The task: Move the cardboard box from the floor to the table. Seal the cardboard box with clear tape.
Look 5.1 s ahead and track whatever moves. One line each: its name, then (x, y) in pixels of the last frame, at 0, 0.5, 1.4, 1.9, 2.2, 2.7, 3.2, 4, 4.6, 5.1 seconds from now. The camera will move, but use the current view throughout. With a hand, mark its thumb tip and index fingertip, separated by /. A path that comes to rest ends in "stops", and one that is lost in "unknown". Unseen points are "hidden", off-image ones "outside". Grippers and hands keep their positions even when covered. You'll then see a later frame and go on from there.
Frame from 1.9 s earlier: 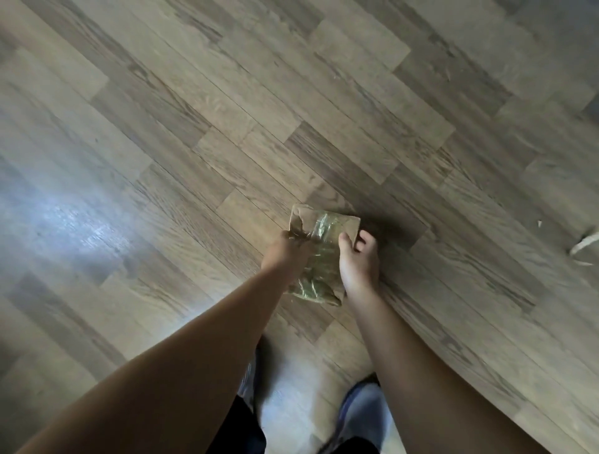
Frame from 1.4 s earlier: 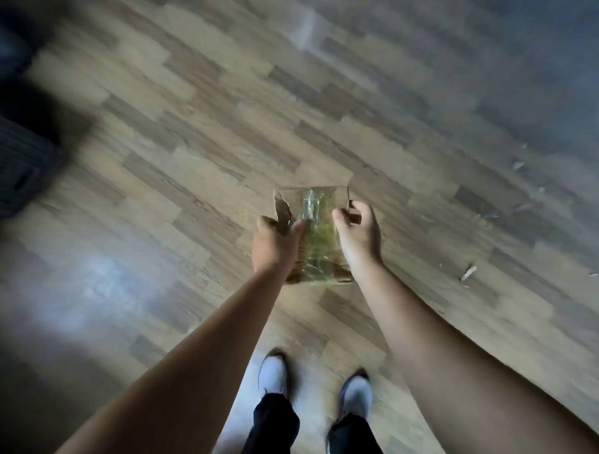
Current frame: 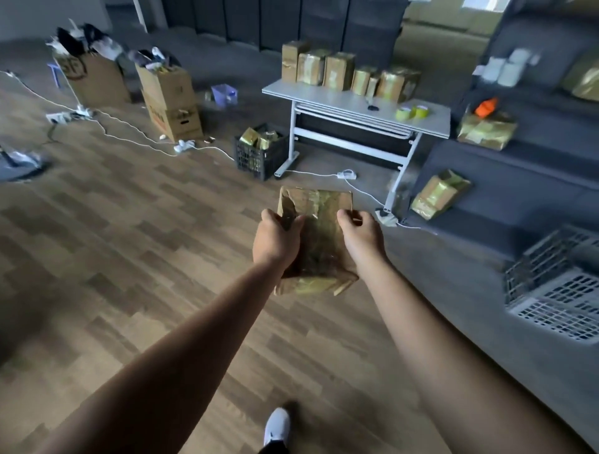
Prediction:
small taped cardboard box: (316, 241) (356, 121) (353, 61) (351, 51) (351, 50) (349, 62) (348, 75) (350, 83) stops
left hand: (300, 214)/(281, 221) (342, 104)/(336, 114) (348, 55)/(344, 69) (350, 49)/(345, 55) (349, 49)/(343, 52) (351, 56)/(344, 66) (345, 76)/(343, 77) (351, 83)/(346, 83) (381, 77)/(382, 79) (394, 93)/(395, 88)
right hand: (340, 209)/(344, 215) (370, 110)/(372, 119) (366, 57)/(367, 64) (364, 39)/(362, 57) (359, 36)/(359, 55) (351, 60)/(352, 69) (349, 76)/(351, 79) (356, 81)/(357, 85) (382, 88)/(381, 90) (410, 104)/(409, 107)

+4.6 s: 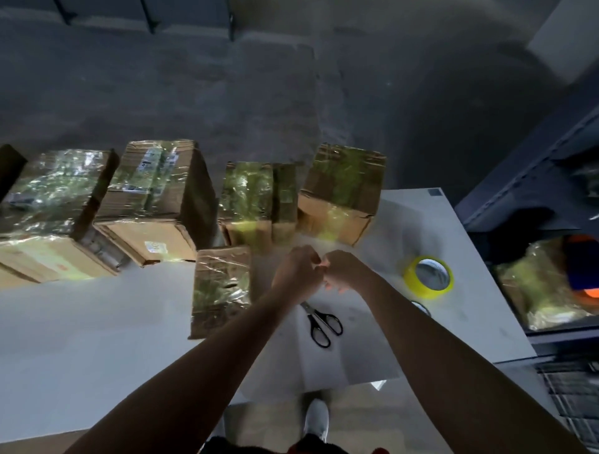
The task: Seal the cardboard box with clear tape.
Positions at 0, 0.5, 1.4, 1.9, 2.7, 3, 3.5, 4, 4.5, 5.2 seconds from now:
pale yellowish clear tape roll: (420, 310) (410, 322) (336, 271) (279, 255) (234, 258) (228, 267) (229, 280) (221, 283) (219, 285) (227, 279)
left hand: (317, 263)/(319, 262) (371, 294)/(377, 293) (317, 278)/(316, 276) (260, 232)/(257, 250) (200, 251)/(196, 260) (178, 258)/(175, 270) (179, 281)/(178, 294) (194, 293)/(194, 302) (215, 292)/(208, 310) (208, 280)/(205, 288)
right hand: (328, 275)/(325, 279) (416, 296)/(407, 291) (339, 258)/(342, 253) (274, 258)/(270, 235) (216, 272)/(209, 240) (210, 282)/(205, 249) (216, 292)/(209, 262) (208, 294)/(202, 268) (206, 294)/(205, 269) (231, 283)/(207, 254)

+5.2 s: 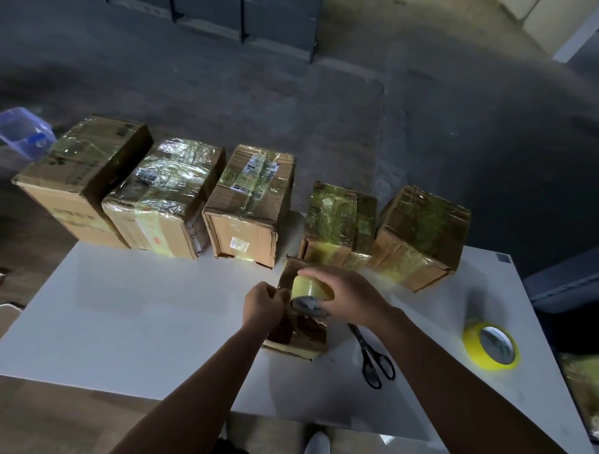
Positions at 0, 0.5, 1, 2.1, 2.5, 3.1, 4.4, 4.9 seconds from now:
small taped cardboard box: (299, 313) (304, 310) (301, 310) (305, 306) (302, 301) (297, 310) (291, 306) (297, 305)
pale yellowish clear tape roll: (311, 296) (325, 295) (315, 294) (335, 305) (338, 292) (307, 286) (332, 298) (332, 313)
left hand: (282, 288)/(277, 296) (285, 286)/(282, 292) (290, 286)/(276, 293) (314, 292)/(277, 287) (296, 282)/(282, 296) (284, 282)/(275, 286) (281, 287)/(260, 293) (288, 294)/(280, 283)
right hand: (315, 300)/(300, 267) (326, 298)/(312, 270) (313, 299)/(304, 266) (329, 311)/(332, 295) (330, 303)/(328, 267) (303, 296)/(297, 264) (325, 304)/(322, 283) (328, 313)/(330, 299)

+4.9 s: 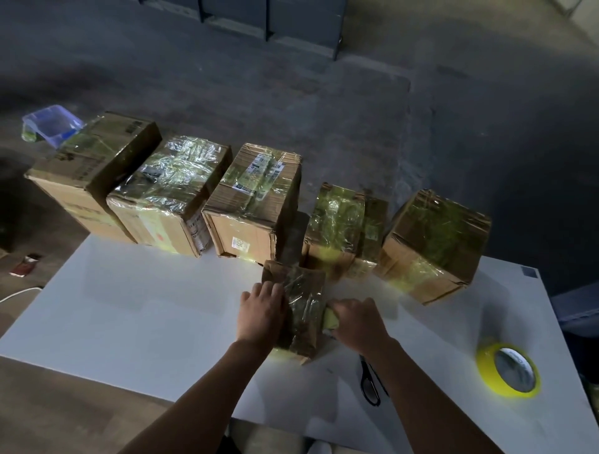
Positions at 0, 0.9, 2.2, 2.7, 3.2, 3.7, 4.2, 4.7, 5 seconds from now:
small taped cardboard box: (293, 311) (274, 308) (255, 303) (255, 304) (256, 302) (259, 301) (260, 301) (256, 298) (255, 297)
pale yellowish clear tape roll: (330, 320) (327, 316) (278, 288) (280, 286) (288, 289) (294, 291) (314, 304) (301, 310) (301, 311)
left hand: (284, 299)/(277, 286) (308, 300)/(305, 281) (245, 270)/(232, 283) (258, 279)/(233, 282) (263, 286)/(241, 265) (272, 282)/(262, 276) (276, 285)/(262, 276) (293, 296)/(271, 277) (282, 297)/(272, 280)
right hand: (327, 321)/(330, 306) (330, 323)/(330, 308) (281, 288)/(271, 261) (284, 292)/(283, 267) (288, 293)/(288, 267) (295, 298)/(295, 279) (318, 305)/(320, 291) (298, 316)/(306, 287) (298, 318)/(308, 294)

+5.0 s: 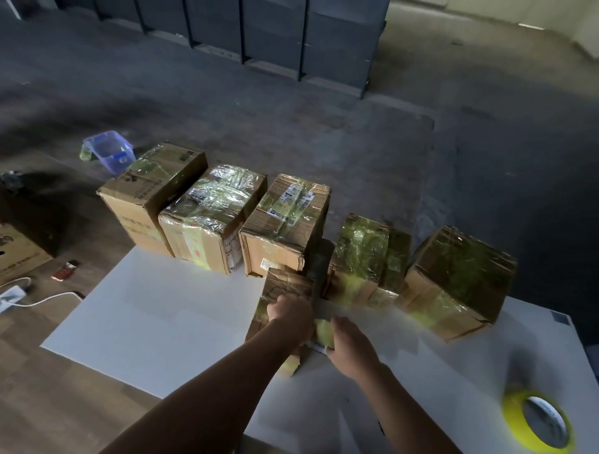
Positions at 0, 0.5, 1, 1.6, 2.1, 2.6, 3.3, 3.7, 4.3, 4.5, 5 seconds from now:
small taped cardboard box: (280, 316) (281, 326) (282, 330) (280, 329) (282, 326) (283, 325) (283, 323) (281, 320) (262, 323) (259, 323) (257, 320)
pale yellowish clear tape roll: (323, 335) (305, 318) (281, 317) (294, 316) (317, 319) (318, 317) (328, 328) (327, 314) (269, 311) (283, 309) (273, 308)
left hand: (306, 320)/(297, 302) (284, 303)/(280, 315) (264, 309)/(254, 318) (274, 321)/(282, 305) (282, 344)/(282, 313) (304, 366)/(301, 314) (300, 363)/(317, 312) (300, 356)/(313, 309) (244, 374)/(246, 330) (241, 369)/(242, 328) (262, 370)/(257, 301)
right hand: (319, 342)/(330, 319) (311, 324)/(312, 306) (291, 321)/(287, 293) (297, 320)/(291, 287) (320, 322)/(318, 299) (320, 323)/(323, 303) (334, 332)/(336, 312) (332, 321)/(335, 303) (275, 318)/(275, 295) (290, 314)/(287, 287) (274, 313)/(272, 287)

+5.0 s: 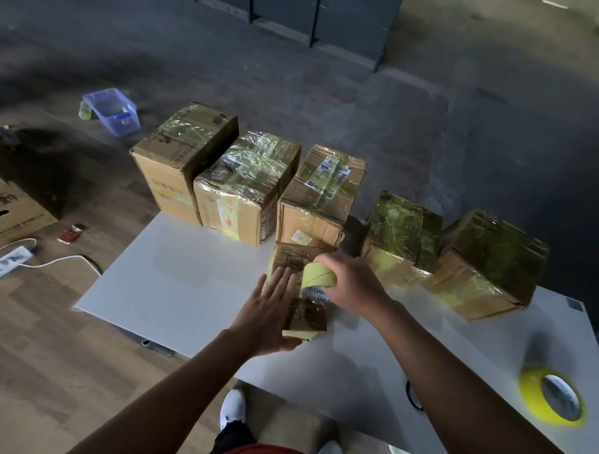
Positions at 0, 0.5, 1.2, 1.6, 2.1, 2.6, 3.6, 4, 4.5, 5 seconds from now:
small taped cardboard box: (298, 292) (291, 291) (294, 291) (294, 285) (285, 285) (293, 286) (327, 297) (316, 291) stops
pale yellowish clear tape roll: (319, 282) (334, 283) (341, 295) (340, 298) (323, 310) (336, 341) (336, 341) (328, 345) (317, 339) (319, 343)
black-handled scissors: (413, 393) (413, 393) (413, 393) (413, 393) (413, 393) (421, 380) (418, 366) (407, 362) (396, 348) (402, 334)
left hand: (304, 340)/(297, 273) (296, 332)/(289, 275) (319, 334)/(320, 283) (314, 333)/(326, 300) (320, 327)/(318, 280) (312, 307)/(321, 293) (347, 340)/(347, 336) (332, 333)/(316, 319) (325, 336)/(306, 324) (328, 343)/(307, 328)
right hand: (318, 286)/(316, 261) (335, 289)/(332, 262) (343, 302)/(342, 277) (334, 309)/(343, 290) (325, 326)/(330, 290) (391, 341)/(394, 329) (412, 367)/(413, 357) (396, 362)/(403, 363) (394, 352)/(378, 340) (385, 340)/(382, 330)

